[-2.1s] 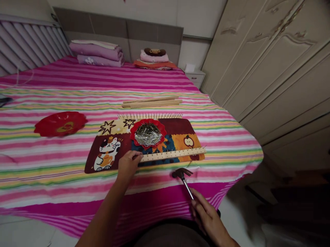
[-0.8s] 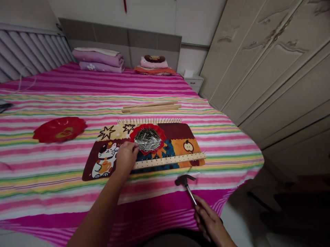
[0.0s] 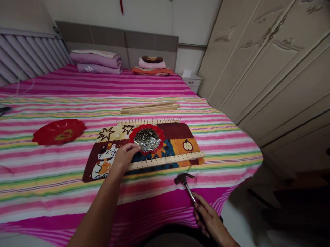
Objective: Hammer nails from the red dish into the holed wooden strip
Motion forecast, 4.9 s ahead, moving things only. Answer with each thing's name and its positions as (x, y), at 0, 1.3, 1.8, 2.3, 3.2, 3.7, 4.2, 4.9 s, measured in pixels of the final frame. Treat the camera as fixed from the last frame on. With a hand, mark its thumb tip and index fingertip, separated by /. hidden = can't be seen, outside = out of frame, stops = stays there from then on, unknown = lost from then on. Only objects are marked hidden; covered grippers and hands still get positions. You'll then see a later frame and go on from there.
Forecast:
claw hammer: (192, 197) (165, 179) (158, 180) (191, 198) stops
small metal nail: (140, 149) (136, 164) (138, 165) hidden hidden hidden hidden hidden
small metal nail: hidden hidden hidden (141, 148) (135, 151) (118, 160) (118, 157) (131, 163)
left hand: (141, 147)/(139, 148) (135, 164)/(136, 165) (135, 165)/(136, 165) (139, 148)/(141, 148) (132, 151)/(131, 152) (115, 160)/(113, 161) (123, 156)/(120, 155) (131, 161)/(130, 161)
right hand: (194, 201)/(191, 193) (169, 186)/(163, 175) (162, 188)/(155, 175) (195, 201)/(190, 193) stops

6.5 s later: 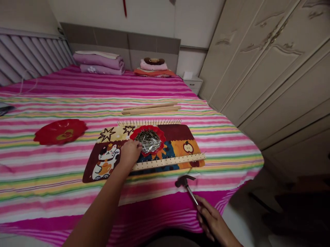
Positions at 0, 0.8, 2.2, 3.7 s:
small metal nail: (142, 145) (131, 149) (125, 164) (123, 159)
left hand: (141, 147)/(141, 148) (133, 151)/(130, 149) (126, 163)/(126, 161) (123, 160)/(125, 156)

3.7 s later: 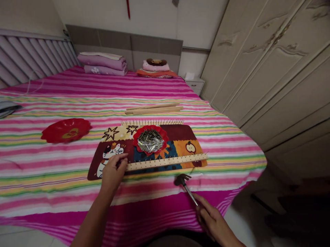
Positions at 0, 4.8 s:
small metal nail: (127, 157) (118, 172)
left hand: (127, 158)/(129, 155) (117, 172)/(117, 173)

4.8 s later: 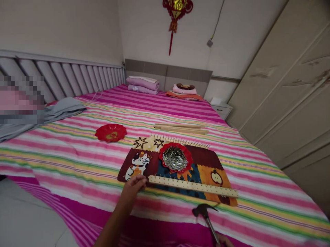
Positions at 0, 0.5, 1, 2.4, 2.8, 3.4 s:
claw hammer: hidden hidden (198, 219) hidden (215, 242) (244, 246)
holed wooden strip: (192, 186) (192, 186) (192, 186) hidden hidden (172, 175)
small metal nail: (147, 180) (151, 175) (152, 176) hidden hidden hidden
left hand: (147, 180)/(145, 180) (152, 173)/(150, 174) (152, 176)/(152, 176) unknown

